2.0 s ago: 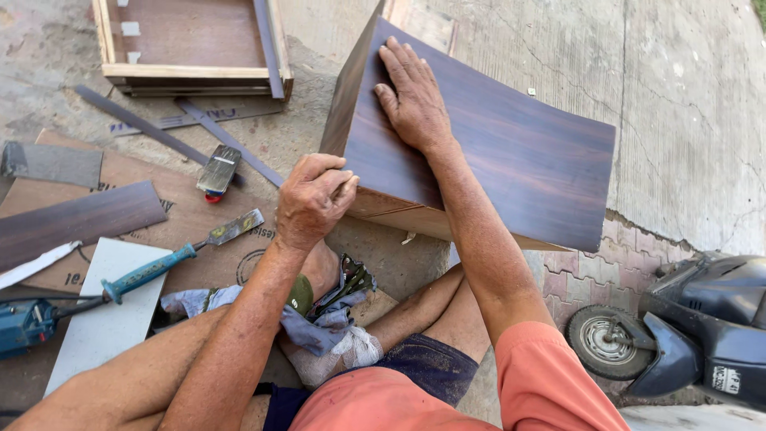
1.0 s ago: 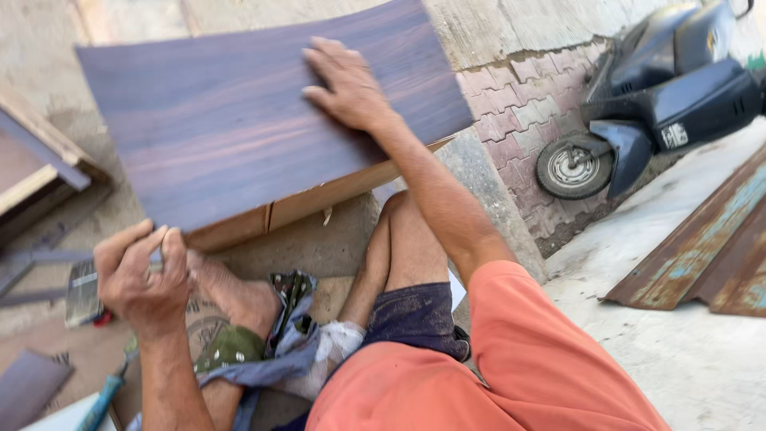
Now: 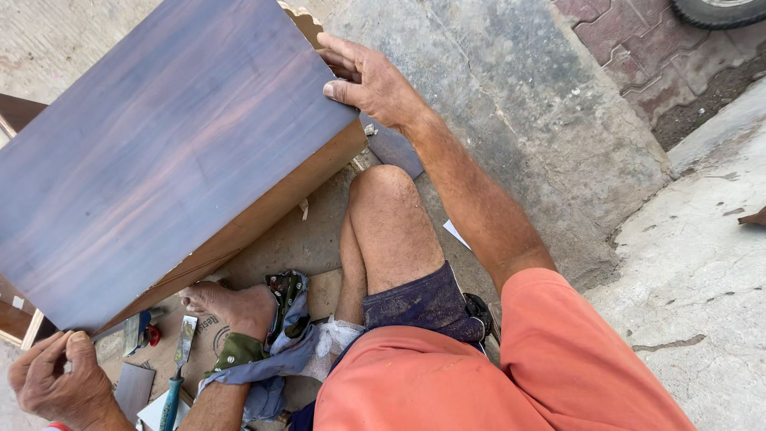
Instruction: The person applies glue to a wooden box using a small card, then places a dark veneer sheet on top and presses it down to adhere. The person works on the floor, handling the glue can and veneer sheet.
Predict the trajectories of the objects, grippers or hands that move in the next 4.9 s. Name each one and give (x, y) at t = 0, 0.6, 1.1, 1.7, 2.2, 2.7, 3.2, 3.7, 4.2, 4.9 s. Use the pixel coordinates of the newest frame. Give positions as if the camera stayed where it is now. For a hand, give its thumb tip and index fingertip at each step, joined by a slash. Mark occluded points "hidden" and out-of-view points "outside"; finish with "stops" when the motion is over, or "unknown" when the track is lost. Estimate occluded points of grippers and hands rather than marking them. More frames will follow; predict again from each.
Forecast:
dark wood-grain veneer sheet: (162, 150) (153, 151) (152, 154) (181, 153) (175, 166) (179, 147) (185, 136) (162, 142) (171, 137) (158, 162)
left hand: (75, 349)/(73, 341) (214, 14)/outside unknown
right hand: (326, 92)/(323, 35) (337, 87)/(335, 42) (335, 92)/(334, 47) (359, 61)/(360, 20) (363, 52)/(368, 4) (364, 40)/outside (371, 30)/outside (379, 31)/outside (375, 42)/outside (295, 77)/(260, 25)

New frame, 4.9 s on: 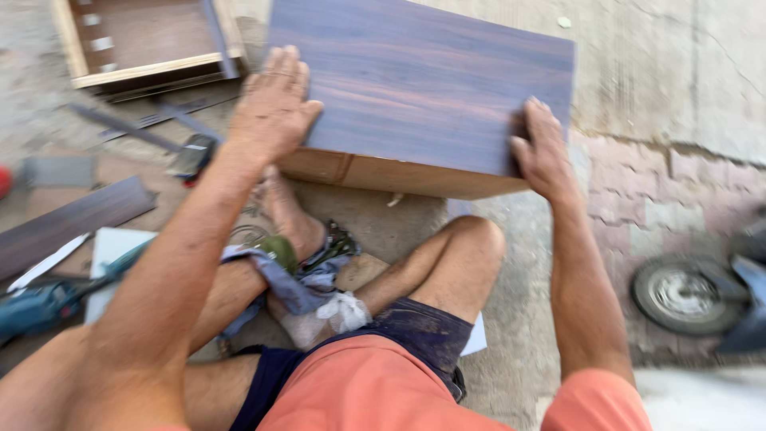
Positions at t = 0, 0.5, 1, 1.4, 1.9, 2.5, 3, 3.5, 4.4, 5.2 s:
left hand: (318, 105)/(300, 65) (396, 91)/(366, 41) (447, 124)/(443, 72) (384, 107)/(367, 64) (474, 125)/(464, 82) (348, 96)/(325, 77) (317, 84)/(290, 38) (446, 125)/(460, 102) (493, 123)/(500, 102) (494, 105)/(496, 81)
right hand: (515, 139)/(531, 99) (489, 135)/(514, 99) (499, 125)/(515, 91) (487, 130)/(511, 97) (493, 132)/(516, 98) (491, 132)/(511, 106) (474, 111)/(504, 92) (462, 157)/(494, 135) (462, 176)/(493, 151) (488, 135)/(509, 111)

